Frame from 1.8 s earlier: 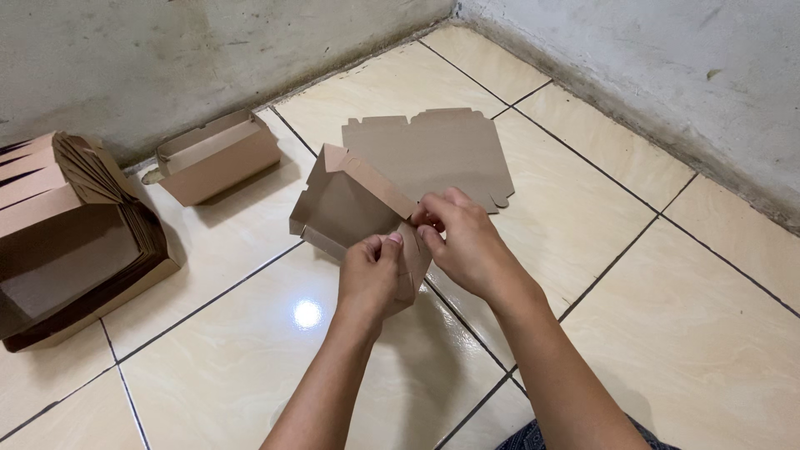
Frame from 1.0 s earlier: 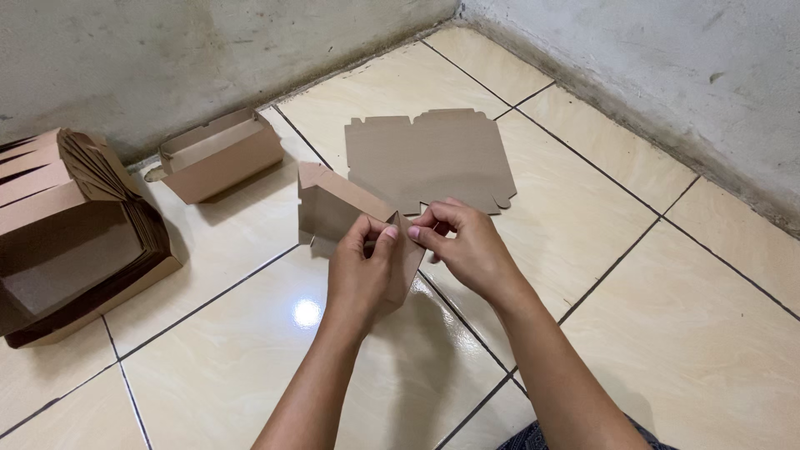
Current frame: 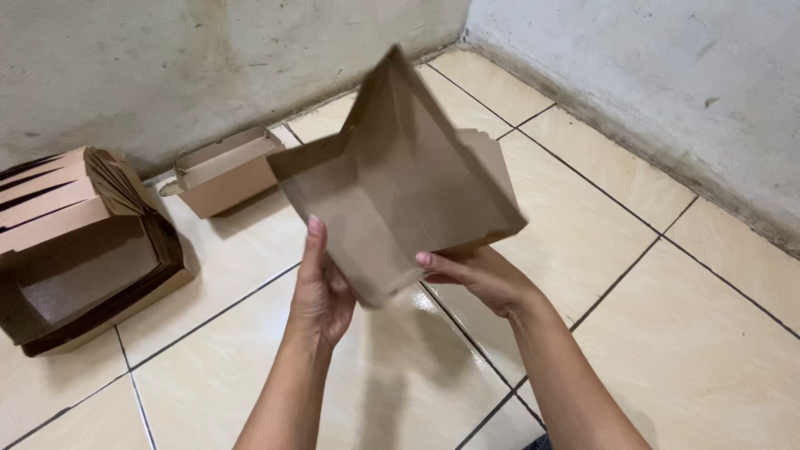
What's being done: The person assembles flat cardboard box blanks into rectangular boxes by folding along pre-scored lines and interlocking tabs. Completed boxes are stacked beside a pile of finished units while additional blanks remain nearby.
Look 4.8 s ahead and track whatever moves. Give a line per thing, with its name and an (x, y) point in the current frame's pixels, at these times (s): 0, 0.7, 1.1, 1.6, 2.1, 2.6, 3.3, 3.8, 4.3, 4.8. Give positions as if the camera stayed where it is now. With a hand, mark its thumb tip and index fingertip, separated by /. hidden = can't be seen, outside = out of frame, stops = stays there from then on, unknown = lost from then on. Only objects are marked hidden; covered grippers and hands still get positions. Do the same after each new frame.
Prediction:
brown cardboard clamshell box: (390, 188) (411, 242) (409, 253) (386, 275) (404, 196) (340, 248) (358, 237) (326, 247) (312, 247) (296, 281)
left hand: (310, 223)/(340, 212) (371, 253)/(355, 226) (330, 244)/(372, 249) (318, 266)/(376, 241) (333, 192)/(359, 206) (365, 230)/(369, 236) (393, 293)/(398, 297) (367, 281)/(381, 283) (370, 289)/(378, 289) (365, 287)/(374, 288)
right hand: (418, 257)/(418, 244) (472, 210)/(470, 212) (483, 215)/(480, 219) (428, 247)/(403, 250) (466, 225)/(464, 214) (414, 273)/(412, 262) (402, 270)/(407, 270) (379, 275)/(385, 276) (375, 275)/(379, 282) (367, 275)/(377, 281)

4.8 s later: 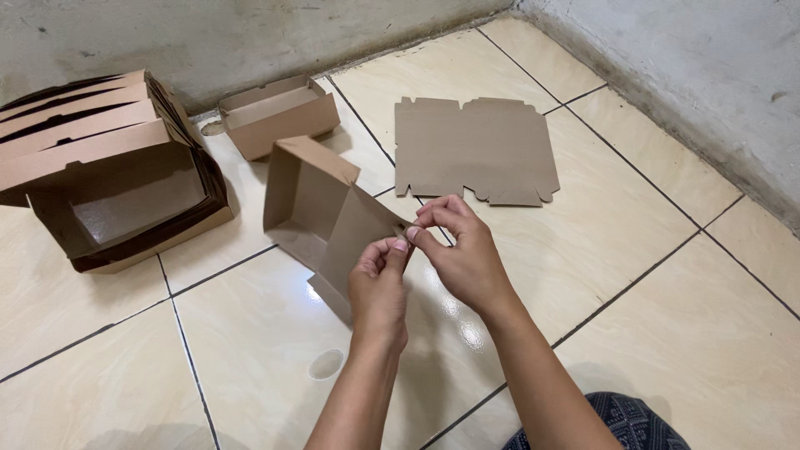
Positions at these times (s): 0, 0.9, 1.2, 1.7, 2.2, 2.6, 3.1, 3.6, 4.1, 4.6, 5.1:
brown cardboard clamshell box: (335, 225) (312, 236) (337, 206) (320, 223) (343, 227) (401, 200) (405, 206) (401, 197) (397, 204) (384, 205) (359, 223)
left hand: (399, 241)/(408, 243) (397, 234)/(398, 230) (409, 227)/(411, 226) (413, 230)/(417, 228) (432, 244)/(429, 229) (415, 270)/(410, 269) (380, 159)/(386, 170) (410, 175)/(423, 196) (414, 195)/(413, 202) (419, 204)/(420, 216) (415, 203)/(423, 205)
right hand: (408, 226)/(416, 234) (408, 238)/(411, 231) (413, 233)/(421, 224) (422, 230)/(432, 231) (444, 226)/(454, 222) (484, 202)/(485, 193) (416, 233)/(452, 194) (445, 200)/(450, 192) (440, 199)/(439, 200) (437, 203)/(436, 203) (434, 210)/(429, 205)

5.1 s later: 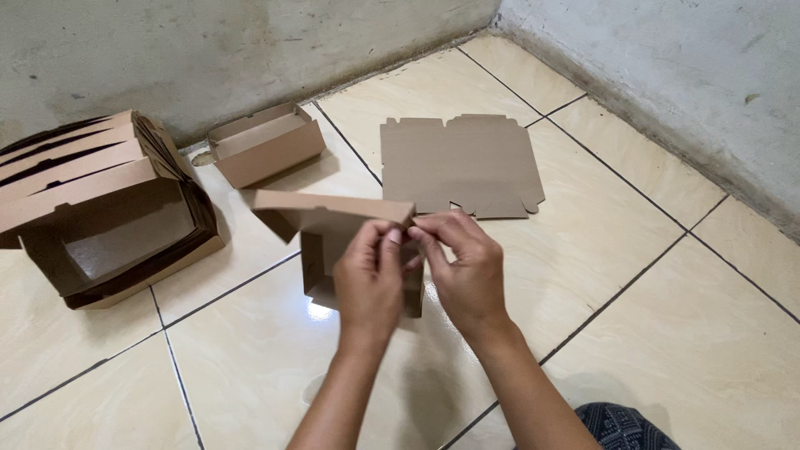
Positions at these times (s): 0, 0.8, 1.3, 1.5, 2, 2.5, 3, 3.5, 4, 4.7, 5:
brown cardboard clamshell box: (344, 250) (352, 295) (397, 289) (410, 289) (415, 282) (397, 276) (219, 248) (282, 97) (257, 43) (261, 144) (267, 136)
brown cardboard clamshell box: (265, 145) (265, 145) (265, 145) (265, 145) (265, 145) (265, 145) (265, 145) (265, 145) (280, 159) (288, 167) (286, 168)
left hand: (396, 227)/(404, 229) (414, 227)/(409, 229) (374, 251)/(376, 236) (351, 234)/(309, 216) (362, 222)/(379, 227) (332, 226)/(345, 219) (123, 221)/(176, 230) (116, 246)/(140, 245) (256, 207)/(268, 212) (271, 220)/(253, 202) (275, 219)/(260, 192)
right hand: (415, 233)/(410, 228) (425, 233)/(429, 228) (472, 229)/(476, 219) (489, 223)/(494, 211) (489, 210)/(486, 215) (471, 208)/(477, 194) (321, 249)/(337, 256) (346, 165)/(357, 173) (337, 88)/(348, 84) (335, 160)/(341, 152) (345, 145)/(356, 152)

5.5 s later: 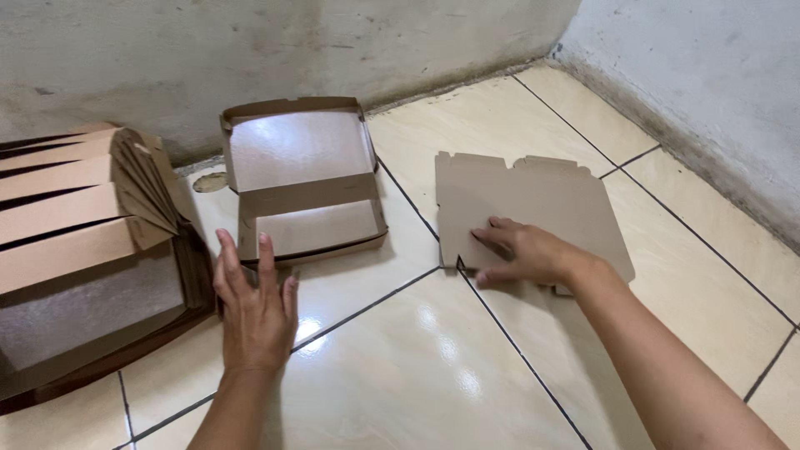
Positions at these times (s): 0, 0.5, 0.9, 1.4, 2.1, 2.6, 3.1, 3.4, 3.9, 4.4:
brown cardboard clamshell box: (308, 204) (306, 199) (312, 243) stops
flat cardboard box blank: (528, 219) (546, 226) (562, 245) (476, 323) (556, 218) (572, 198) (586, 206) stops
glossy flat cardboard box blank: hidden hidden hidden hidden (419, 375) (427, 365) (405, 367) (434, 336) (447, 310) (447, 311)
left hand: (297, 279)/(269, 230) (293, 278)/(264, 232) (375, 346)/(341, 307) (355, 340)/(340, 314) (331, 289)/(328, 261) (364, 274)/(350, 242) outside/(431, 410) outside/(417, 395) (415, 397)/(427, 372) (415, 415)/(429, 387)
right hand: (479, 284)/(480, 234) (506, 238)/(516, 250) (506, 236)/(505, 245) (475, 384)/(473, 356) (552, 278)/(537, 252) (565, 248)/(561, 238) outside/(471, 412) outside/(458, 415) (499, 427)/(481, 372) (497, 400)/(481, 379)

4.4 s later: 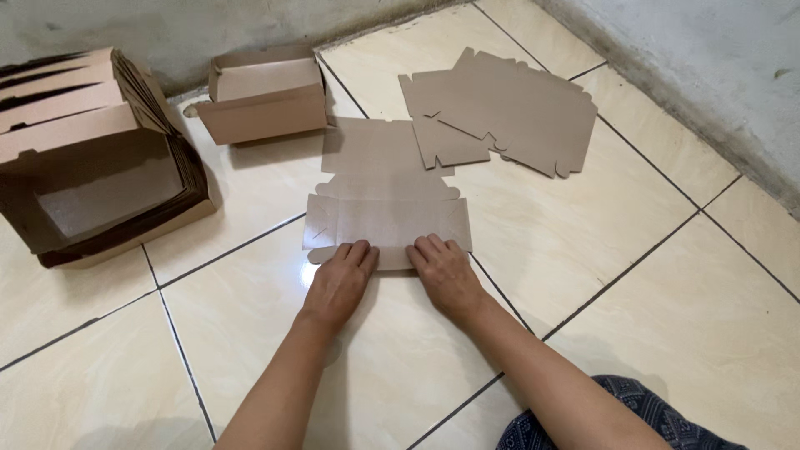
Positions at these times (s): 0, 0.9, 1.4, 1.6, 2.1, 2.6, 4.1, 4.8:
glossy flat cardboard box blank: (388, 200) (376, 198) (380, 203) (378, 208) (373, 251) (386, 258) (388, 284) (403, 246)
left hand: (359, 273)/(370, 253) (396, 251)/(380, 216) (404, 255)/(374, 214) (389, 260)/(369, 222) (361, 245)/(351, 240) (354, 175)/(366, 167) (378, 253)/(366, 217) (430, 265)/(406, 224)
right hand: (425, 262)/(413, 248) (398, 252)/(417, 219) (403, 260)/(410, 228) (422, 263)/(427, 229) (419, 212)/(425, 216) (398, 194)/(393, 174) (406, 226)/(421, 194) (414, 164)/(414, 164)

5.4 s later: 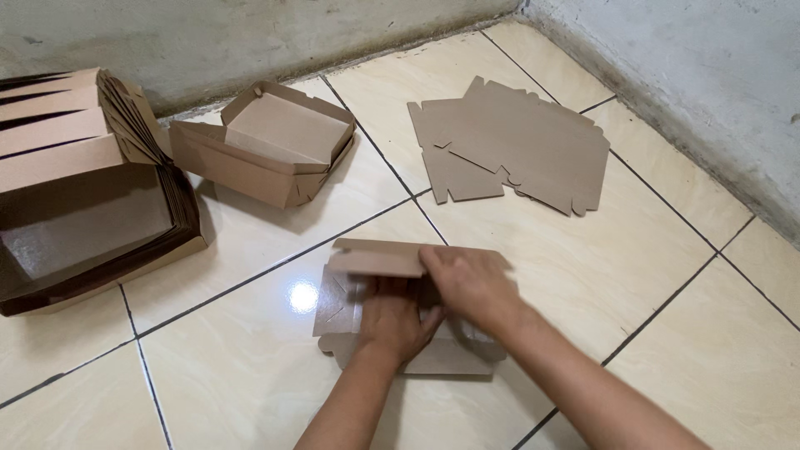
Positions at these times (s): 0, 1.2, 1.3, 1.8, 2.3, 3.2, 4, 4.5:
glossy flat cardboard box blank: (412, 300) (398, 312) (402, 312) (398, 313) (389, 307) (387, 301) (395, 309) (401, 312)
left hand: (443, 309)/(420, 274) (393, 286)/(389, 251) (388, 285)/(386, 246) (392, 285)/(386, 245) (364, 281)/(357, 264) (433, 337)/(404, 302) (412, 293)/(403, 257) (398, 293)/(390, 246)
right hand: (446, 281)/(438, 263) (395, 279)/(398, 244) (380, 291)/(388, 250) (436, 301)/(454, 253) (422, 348)/(407, 265) (453, 338)/(417, 314) (442, 356)/(420, 329) (387, 295)/(397, 256)

